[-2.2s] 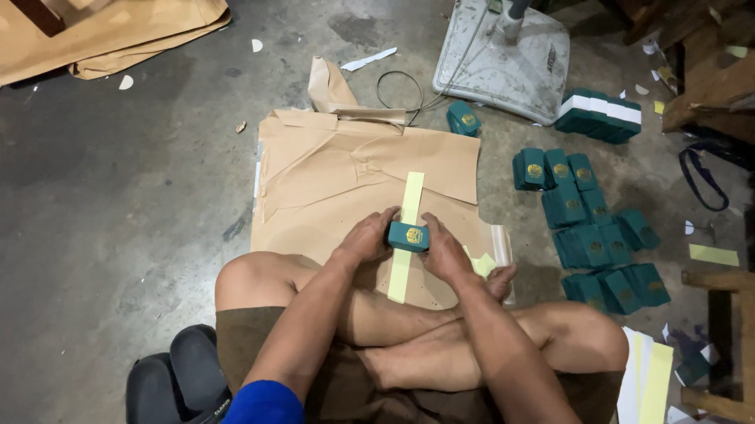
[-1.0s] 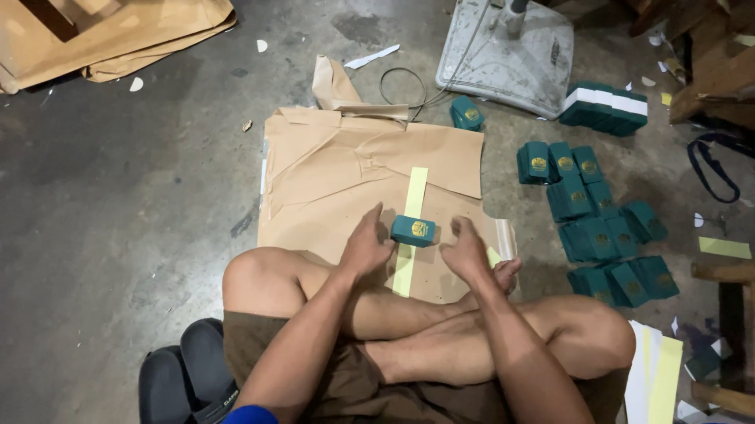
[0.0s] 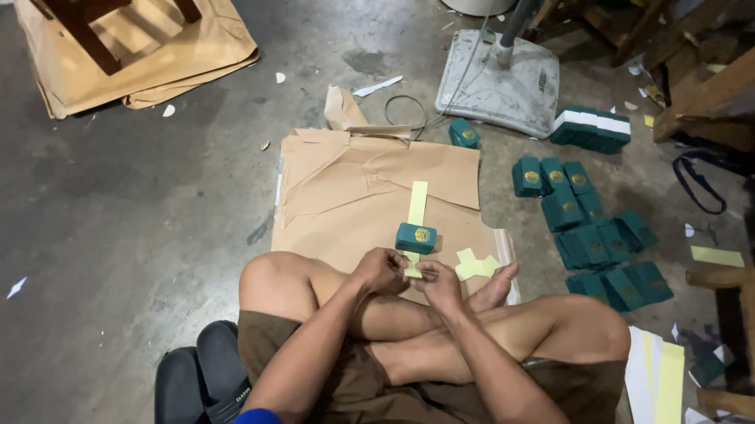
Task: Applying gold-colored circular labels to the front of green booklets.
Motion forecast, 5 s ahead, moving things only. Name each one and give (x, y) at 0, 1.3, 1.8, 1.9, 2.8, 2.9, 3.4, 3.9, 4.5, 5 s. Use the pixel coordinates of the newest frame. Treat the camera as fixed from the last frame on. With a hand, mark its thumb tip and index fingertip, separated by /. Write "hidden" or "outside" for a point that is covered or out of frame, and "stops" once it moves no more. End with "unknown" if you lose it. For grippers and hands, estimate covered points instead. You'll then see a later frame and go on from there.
left hand: (406, 276)/(403, 271) (406, 258)/(405, 260) (409, 259)/(406, 259) (409, 259)/(406, 259) (409, 261)/(407, 261) (409, 260)/(408, 261) (409, 262)/(408, 262) (408, 262)/(405, 265) (404, 251)/(401, 254) (406, 257)/(405, 256)
right hand: (417, 280)/(418, 272) (412, 264)/(410, 261) (414, 265)/(412, 262) (414, 265)/(412, 262) (415, 267)/(412, 265) (415, 267)/(413, 265) (415, 267)/(413, 265) (418, 270)/(419, 254) (420, 277)/(416, 273) (415, 275)/(417, 265)

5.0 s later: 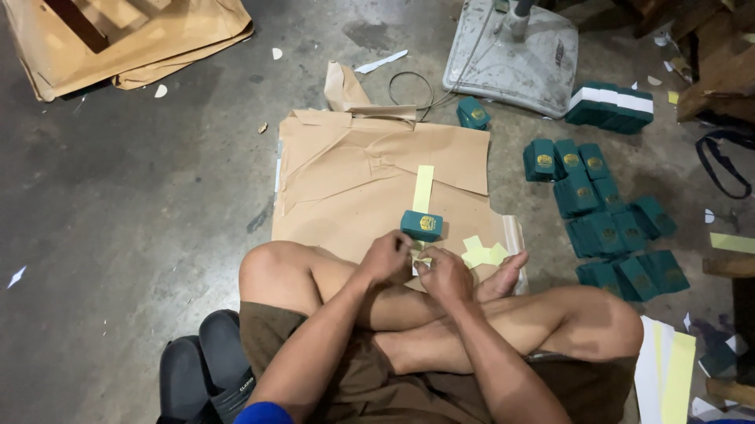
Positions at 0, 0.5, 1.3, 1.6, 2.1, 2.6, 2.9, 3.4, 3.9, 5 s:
yellow and white adhesive paper strip: (421, 205) (421, 205) (420, 207) (425, 208) (421, 207) (422, 209) (425, 207) (425, 207) (425, 207) (417, 250)
small yellow backing paper piece: hidden (418, 265) (472, 244) stops
left hand: (409, 244)/(409, 243) (418, 255)/(416, 264) (410, 260)/(410, 266) (406, 245)/(399, 255) (414, 255)/(414, 250) (415, 255)/(414, 251) (398, 245)/(394, 245) (408, 217)/(405, 210) (417, 219)/(410, 212) (418, 223)/(413, 218)
right hand: (419, 264)/(421, 253) (414, 267)/(421, 269) (467, 260)/(485, 243) (437, 262)/(435, 262) (420, 268)/(427, 264) (418, 273)/(424, 268) (447, 250)/(453, 248) (443, 225)/(447, 218) (442, 227)/(446, 220) (432, 216)/(431, 214)

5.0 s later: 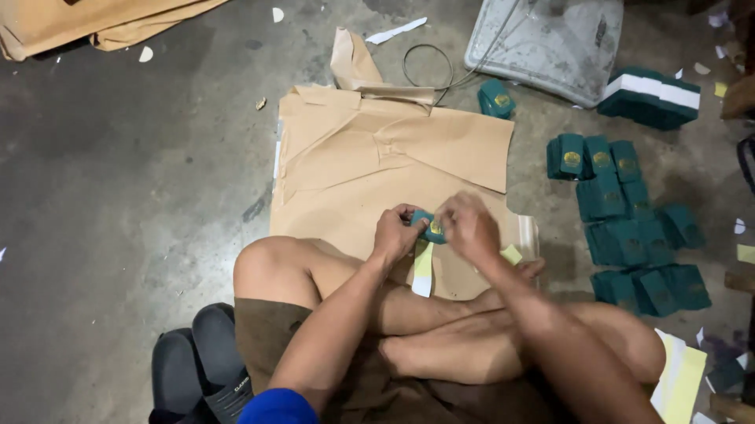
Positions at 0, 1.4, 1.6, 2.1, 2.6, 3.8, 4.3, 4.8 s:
yellow and white adhesive paper strip: (423, 253) (430, 237) (433, 237) (430, 237) (430, 244) (434, 231) stops
left hand: (427, 222)/(421, 215) (419, 243)/(425, 234) (418, 247)/(428, 231) (426, 244)/(432, 220) (428, 243)/(432, 224) (428, 249)/(436, 230) (426, 242)/(434, 228) (432, 242)/(425, 225)
right hand: (443, 219)/(442, 216) (433, 245)/(433, 246) (432, 242)/(433, 244) (432, 245)/(435, 249) (438, 279)/(429, 267) (441, 243)/(440, 239) (435, 248)/(439, 234) (441, 227)/(447, 221)

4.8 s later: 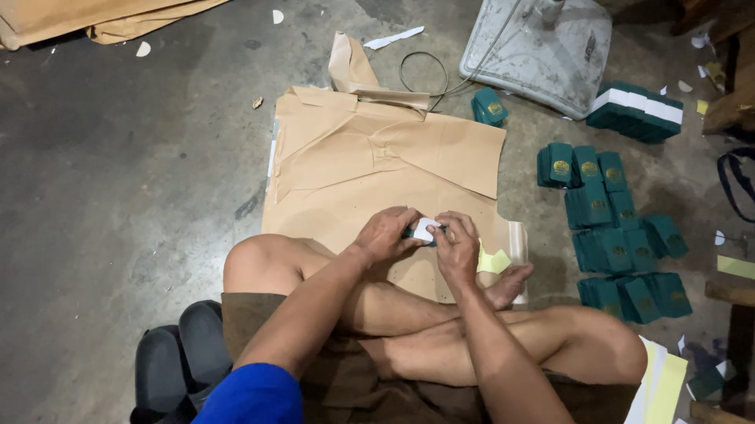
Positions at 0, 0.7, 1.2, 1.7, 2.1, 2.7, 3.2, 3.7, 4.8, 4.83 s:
stack of green booklets: (426, 231) (425, 226) (432, 235) (426, 231) (429, 234) (416, 229) (426, 229) (599, 169) (688, 121) (688, 121)
yellow and white adhesive paper strip: (426, 230) (426, 224) (427, 236) (423, 230) (423, 234) (416, 229) (423, 228) (596, 168) (690, 117) (691, 118)
left hand: (423, 242)/(416, 225) (419, 244)/(411, 220) (426, 242)/(428, 224) (425, 241)/(417, 219) (415, 234)/(413, 221) (401, 248)/(404, 196) (409, 251)/(416, 207) (438, 210)/(425, 189) (463, 208)/(445, 181) (463, 208)/(445, 180)
right hand: (432, 228)/(438, 222) (427, 223)/(437, 220) (427, 224)/(455, 215) (423, 221)/(446, 213) (425, 223)/(441, 214) (421, 249)/(425, 205) (424, 246)/(438, 202) (577, 194)/(596, 159) (687, 138)/(687, 138) (687, 139)/(686, 138)

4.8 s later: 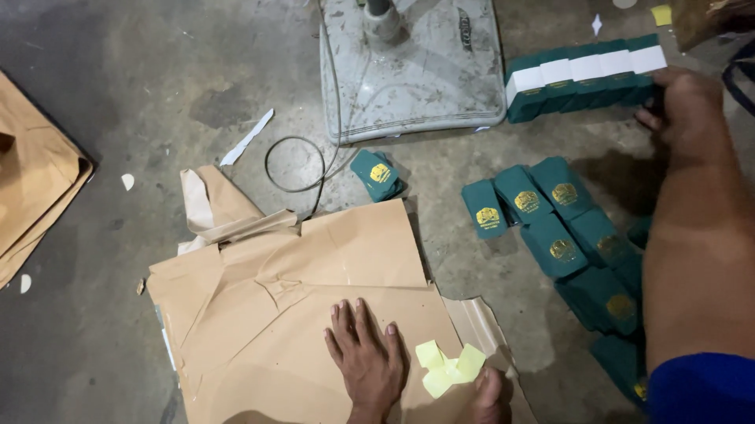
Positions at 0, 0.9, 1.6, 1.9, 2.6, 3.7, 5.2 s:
yellow and white adhesive paper strip: hidden hidden hidden hidden hidden (327, 420) (352, 410)
left hand: (390, 328)/(355, 302) (395, 335)/(367, 306) (325, 384)/(312, 354) (317, 387)/(305, 365) (329, 400)/(315, 374) (331, 403)/(331, 378) (478, 211)/(468, 190)
right hand: (663, 77)/(664, 71) outside outside outside outside (370, 365)/(373, 341) (475, 224)/(497, 218)

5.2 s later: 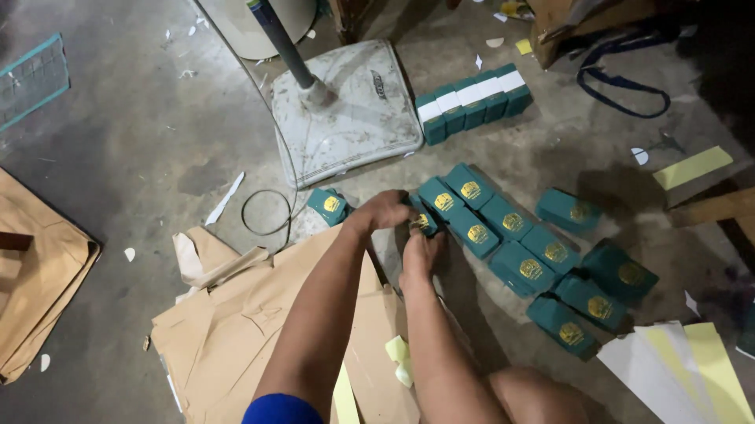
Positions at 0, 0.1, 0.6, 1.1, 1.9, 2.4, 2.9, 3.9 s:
stack of green booklets: (421, 218) (421, 219) (420, 226) (383, 251) (331, 401) (342, 392) (341, 377) (353, 365)
thin bunch of green booklets: hidden hidden hidden (412, 223) (419, 232) (422, 247) hidden hidden
left hand: (414, 217)/(408, 203) (412, 218)/(407, 203) (411, 231)/(405, 220) (380, 275)/(378, 238) (332, 423)/(320, 374) (330, 399)/(335, 373) (326, 381)/(325, 359) (341, 382)/(327, 356)
right hand: (415, 228)/(436, 222) (417, 229)/(440, 224) (428, 235)/(433, 226) (407, 258)/(408, 224) (420, 246)/(425, 236) (421, 262)/(439, 246) (350, 344)/(344, 337) (364, 338)/(347, 318)

